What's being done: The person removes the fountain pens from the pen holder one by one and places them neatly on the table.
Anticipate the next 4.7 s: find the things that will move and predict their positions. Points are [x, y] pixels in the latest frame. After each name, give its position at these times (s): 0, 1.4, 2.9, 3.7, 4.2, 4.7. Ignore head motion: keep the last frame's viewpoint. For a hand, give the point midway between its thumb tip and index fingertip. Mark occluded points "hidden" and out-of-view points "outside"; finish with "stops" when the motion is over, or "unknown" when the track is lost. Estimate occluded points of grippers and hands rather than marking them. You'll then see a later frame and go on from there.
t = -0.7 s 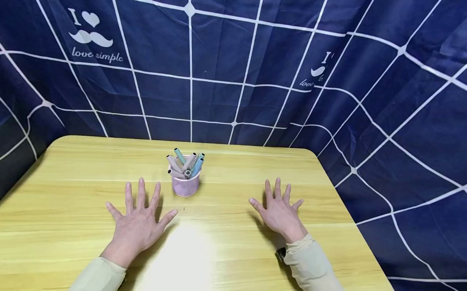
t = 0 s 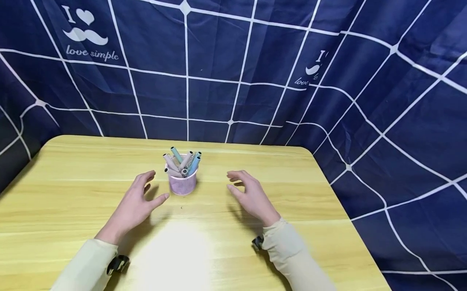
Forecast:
blue fountain pen: [193, 166] [191, 167] [210, 152] [220, 182] [208, 201] [206, 203]
left hand: [166, 183] [187, 170] stops
right hand: [233, 180] [199, 160] [227, 133] [225, 159] [212, 177] [209, 183]

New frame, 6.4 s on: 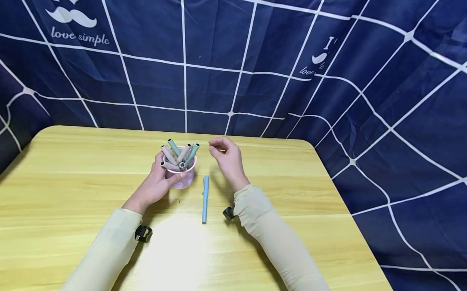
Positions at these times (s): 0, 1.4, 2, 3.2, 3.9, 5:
mint green fountain pen: [191, 155] [191, 155] [194, 151] [218, 146] [223, 186] [223, 203]
right hand: [215, 145] [201, 145] [206, 140] [235, 132] [228, 164] [227, 183]

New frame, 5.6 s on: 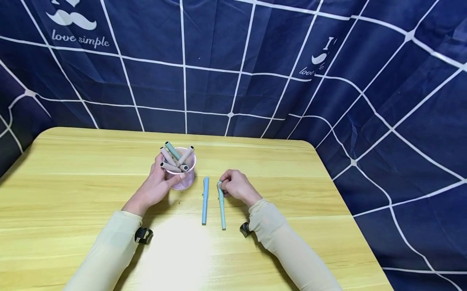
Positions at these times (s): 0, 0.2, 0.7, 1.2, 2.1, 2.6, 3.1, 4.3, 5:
pale pink fountain pen: [185, 157] [185, 157] [185, 157] [185, 157] [183, 157] [185, 156] [187, 153] [217, 142] [232, 162]
right hand: [226, 185] [227, 185] [226, 175] [206, 150] [196, 149] [197, 146] [201, 141] [241, 127] [247, 140]

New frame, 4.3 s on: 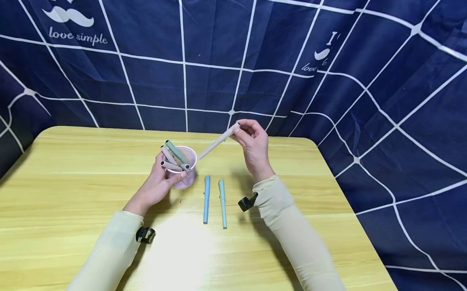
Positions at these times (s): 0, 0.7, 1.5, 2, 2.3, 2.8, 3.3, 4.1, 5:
pale pink fountain pen: [218, 141] [234, 161] [239, 196] [241, 199] stops
right hand: [242, 126] [248, 138] [242, 176] [241, 179] [241, 180] [241, 180] [245, 170] [193, 167] [193, 162]

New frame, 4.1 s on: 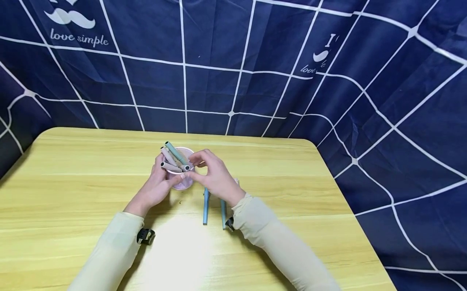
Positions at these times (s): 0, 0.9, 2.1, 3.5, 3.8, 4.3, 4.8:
beige-gray fountain pen: [185, 168] [187, 164] [203, 148] [242, 173] [244, 178] [255, 189] [255, 198]
right hand: [193, 167] [193, 162] [217, 136] [249, 148] [252, 154] [260, 167] [257, 178]

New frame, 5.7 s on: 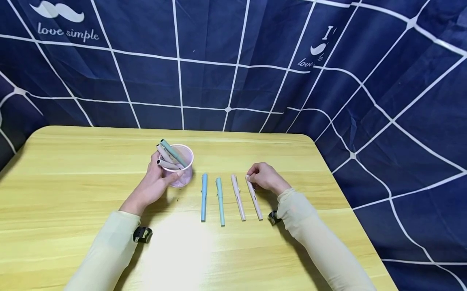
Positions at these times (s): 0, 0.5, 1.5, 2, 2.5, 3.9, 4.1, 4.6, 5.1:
beige-gray fountain pen: [168, 165] [168, 165] [168, 165] [168, 165] [168, 165] [181, 157] [189, 150] [215, 142] [236, 150]
right hand: [255, 178] [254, 176] [181, 159] [168, 162] [167, 164] [183, 148] [196, 139] [227, 128] [249, 132]

